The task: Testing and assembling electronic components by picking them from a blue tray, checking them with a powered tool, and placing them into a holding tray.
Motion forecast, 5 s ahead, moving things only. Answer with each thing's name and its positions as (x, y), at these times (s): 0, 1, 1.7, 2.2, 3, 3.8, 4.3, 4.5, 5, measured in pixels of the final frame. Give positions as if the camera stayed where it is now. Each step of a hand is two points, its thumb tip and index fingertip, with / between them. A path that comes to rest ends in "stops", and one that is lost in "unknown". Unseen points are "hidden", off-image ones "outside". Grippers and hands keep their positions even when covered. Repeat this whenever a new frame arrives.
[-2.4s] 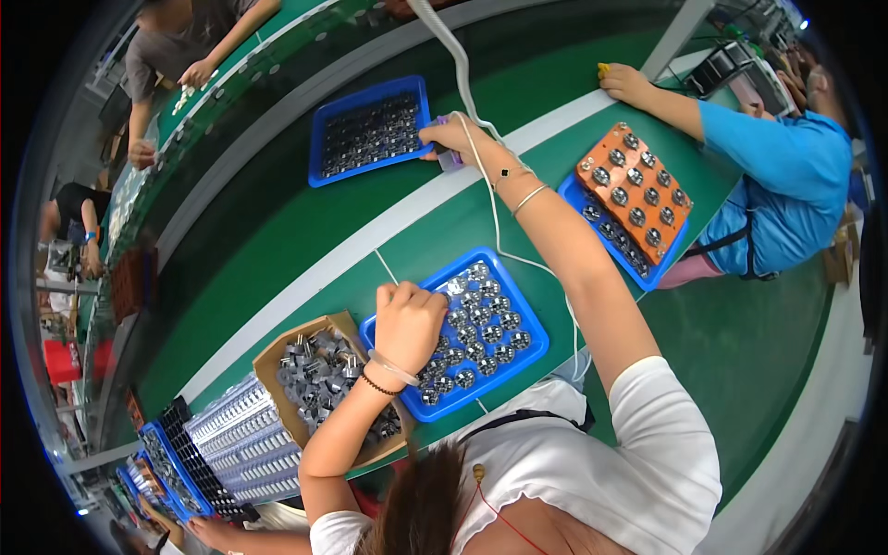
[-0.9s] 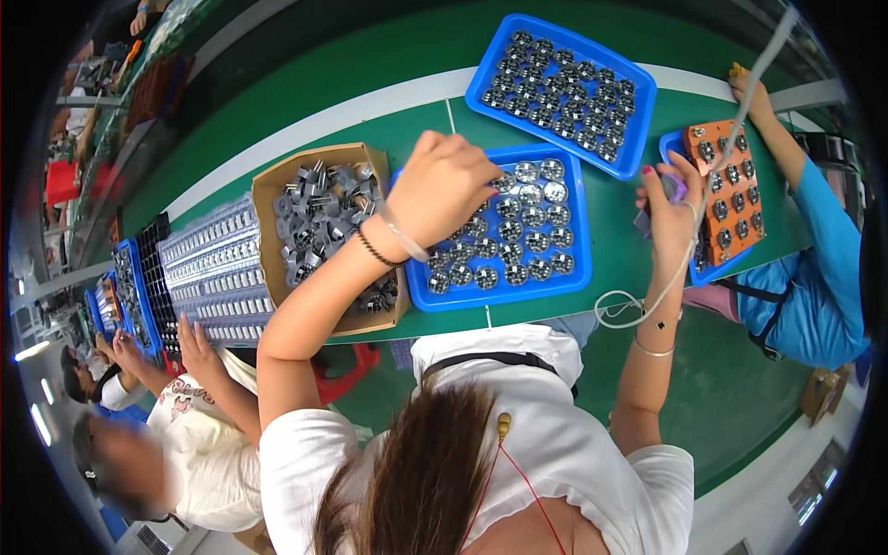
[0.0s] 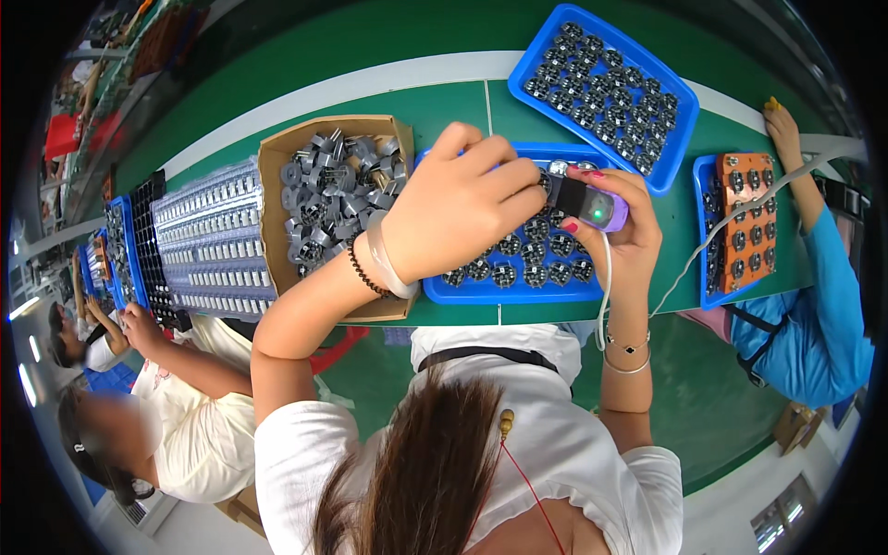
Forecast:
purple corded tester: (588, 205) (618, 191) (570, 200) (565, 209) (579, 207) (549, 217) (575, 213) (567, 217) (535, 228)
round metal plug component: (544, 185) hidden (504, 173) stops
round metal plug component: hidden hidden (477, 170) (522, 186) (473, 174) stops
round metal plug component: hidden hidden hidden hidden hidden (491, 195) (451, 173) stops
left hand: (512, 210)/(529, 196) (493, 183)/(499, 180) (462, 184)/(464, 174) (496, 204)/(501, 195) (432, 185)/(437, 174) (469, 216)/(474, 207) (446, 185)/(445, 179) (444, 209)/(445, 197) (472, 234)/(478, 222)
right hand: (557, 225)/(585, 174) (590, 209)/(629, 171) (541, 220)/(568, 173) (539, 224)/(567, 182) (550, 226)/(587, 182) (525, 239)/(555, 194) (547, 235)/(587, 191) (542, 239)/(579, 191) (508, 246)/(528, 203)

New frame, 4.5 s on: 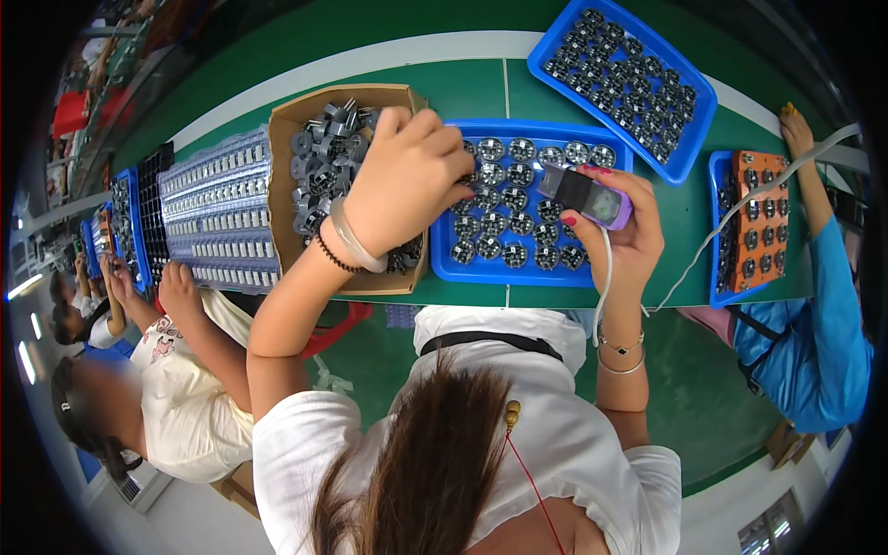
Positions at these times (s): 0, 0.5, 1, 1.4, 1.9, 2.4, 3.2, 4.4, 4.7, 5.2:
purple corded tester: (586, 197) (552, 206) (594, 193) (582, 205) (568, 211) (613, 201) (591, 207) (580, 233) (624, 227) (592, 235)
left hand: (459, 182)/(461, 169) (488, 207)/(495, 194) (452, 189)/(454, 185) (479, 188)/(479, 175) (515, 210)/(510, 202) (494, 191)/(492, 179) (532, 202)/(530, 194) (524, 224)/(522, 217) (516, 213)/(515, 207) (481, 216)/(485, 204)
right hand: (558, 217)/(598, 171) (524, 222)/(547, 179) (561, 210)/(604, 170) (557, 221)/(588, 180) (543, 225)/(566, 184) (587, 215)/(624, 177) (566, 222)/(594, 184) (556, 247)/(583, 208) (597, 241)/(640, 207) (565, 250)/(598, 213)

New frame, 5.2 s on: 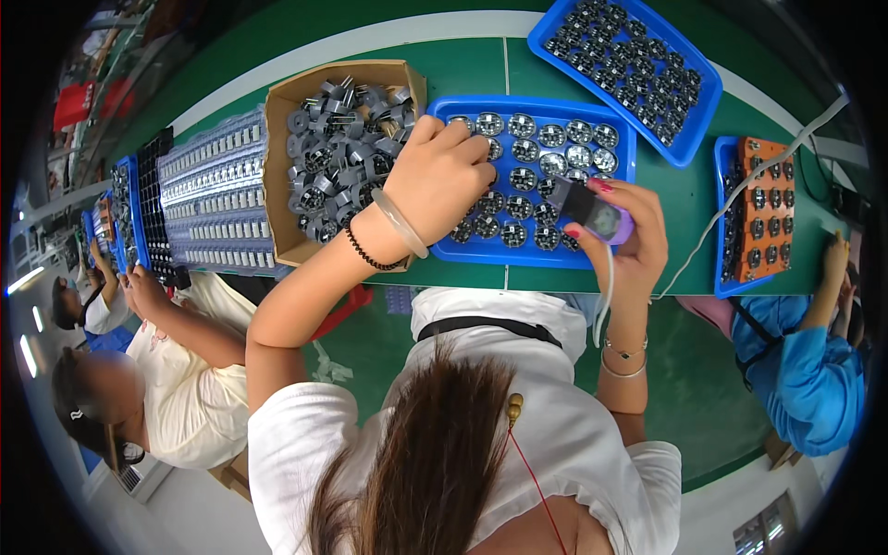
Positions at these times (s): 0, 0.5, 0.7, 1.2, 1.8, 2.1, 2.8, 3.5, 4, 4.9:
purple corded tester: (591, 212) (565, 221) (571, 219) (570, 218) (584, 219) (559, 221) (547, 228) (594, 216) (544, 240) (575, 237)
left hand: (478, 193)/(481, 181) (503, 216)/(506, 203) (504, 213)/(508, 200) (512, 217)/(517, 205) (455, 200)/(460, 177) (453, 195)/(449, 183) (482, 227)/(488, 217) (451, 192)/(450, 188) (469, 232)/(478, 223) (472, 222)/(474, 213)
right hand: (563, 227)/(597, 188) (536, 236)/(560, 197) (537, 237)/(569, 195) (538, 235)/(564, 195) (555, 238)/(589, 196) (530, 240)/(556, 196) (517, 248)/(541, 201) (564, 235)/(604, 193) (518, 260)/(540, 218) (550, 254)/(581, 217)

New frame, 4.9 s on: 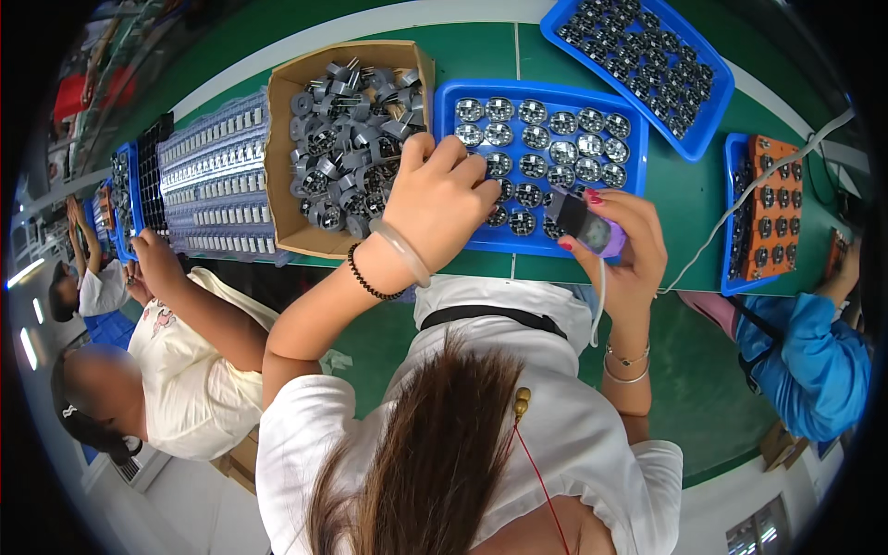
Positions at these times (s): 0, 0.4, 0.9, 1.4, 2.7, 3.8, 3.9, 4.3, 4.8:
purple corded tester: (586, 223) (570, 229) (572, 229) (587, 212) (589, 230) (585, 247) (586, 251) (624, 238) (585, 243)
left hand: (479, 206)/(481, 197) (508, 225)/(516, 211) (503, 226)/(513, 213) (493, 214)/(501, 204) (534, 226)/(538, 217) (525, 251)/(529, 242) (535, 254)/(538, 245) (520, 242)/(519, 234) (487, 229)/(489, 222)
right hand: (559, 241)/(592, 202) (540, 245)/(563, 206) (542, 244)/(566, 203) (556, 234)/(587, 196) (564, 244)/(589, 207) (561, 268)/(585, 231) (558, 270)/(583, 233) (590, 256)/(634, 219) (560, 260)/(591, 223)

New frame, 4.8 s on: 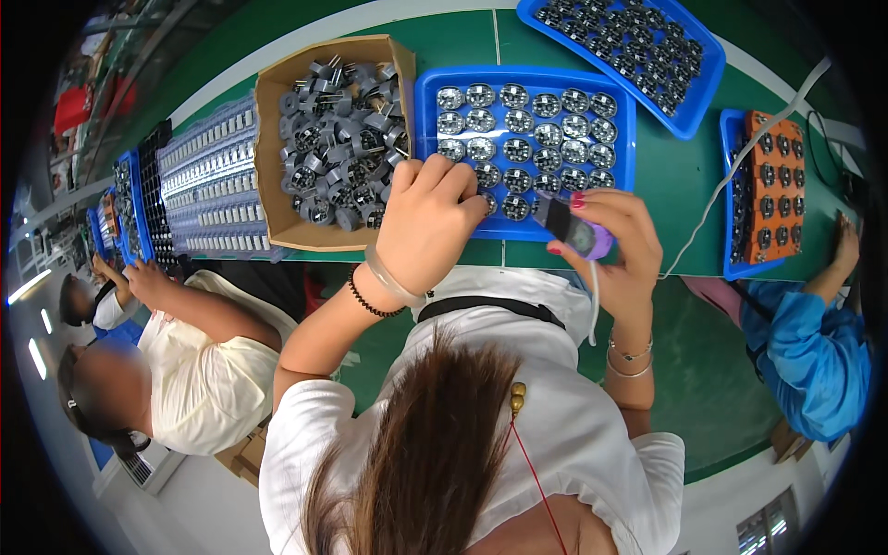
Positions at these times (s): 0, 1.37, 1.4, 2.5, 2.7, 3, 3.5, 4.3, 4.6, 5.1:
purple corded tester: (573, 228) (584, 224) (582, 223) (484, 249) (526, 215) (529, 211) (542, 218) (563, 217) (570, 215) (660, 204)
left hand: (473, 217)/(475, 211) (463, 224)/(454, 203) (463, 224)/(454, 205) (443, 214)/(444, 209) (441, 215)/(438, 210) (470, 226)/(468, 214) (482, 228)/(479, 220) (511, 227)/(518, 214) (517, 230)/(524, 221) (466, 200)/(461, 198)
right hand: (548, 246)/(577, 205) (556, 241)/(591, 201) (554, 242)/(588, 202) (477, 256)/(472, 225) (505, 243)/(505, 196) (505, 245)/(520, 190) (513, 249)/(533, 193) (536, 239)/(562, 190) (542, 237)/(563, 189) (649, 194)/(658, 179)

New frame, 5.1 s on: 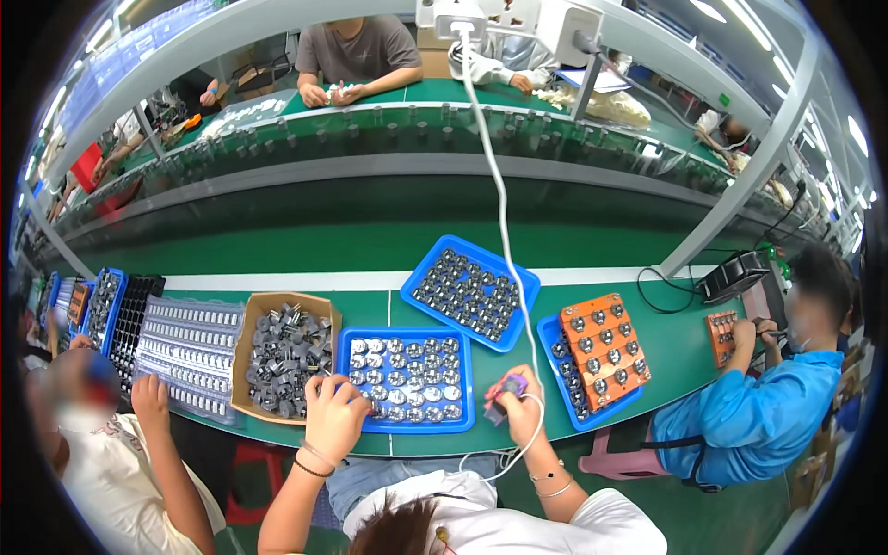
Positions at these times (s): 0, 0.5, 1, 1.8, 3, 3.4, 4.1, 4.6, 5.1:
purple corded tester: (506, 398) (496, 413) (511, 419) (498, 379) (519, 398) (518, 413) (523, 429) (517, 424) (525, 427)
blue tray of components: (404, 379) (406, 377) (421, 388) (381, 335) (365, 203) (333, 223) stops
blue tray of components: (470, 293) (470, 293) (470, 293) (470, 293) (461, 332) (439, 363) (440, 388) stops
round metal plug component: hidden hidden hidden hidden hidden (392, 322) (391, 348) stops
left hand: (368, 412)/(365, 410) (365, 427)/(365, 420) (387, 492)/(396, 475) (324, 392)/(333, 370) (321, 226)/(324, 230) (328, 226)/(334, 209) (385, 354)/(391, 342) (382, 352)/(384, 338) (404, 334)/(409, 325)
right hand: (496, 394)/(501, 383) (473, 406)/(482, 397) (488, 417)/(496, 408) (474, 371)/(478, 361) (506, 384)/(519, 362) (501, 405)/(509, 377) (505, 422)/(509, 398) (498, 420)/(503, 398) (503, 422)/(511, 407)

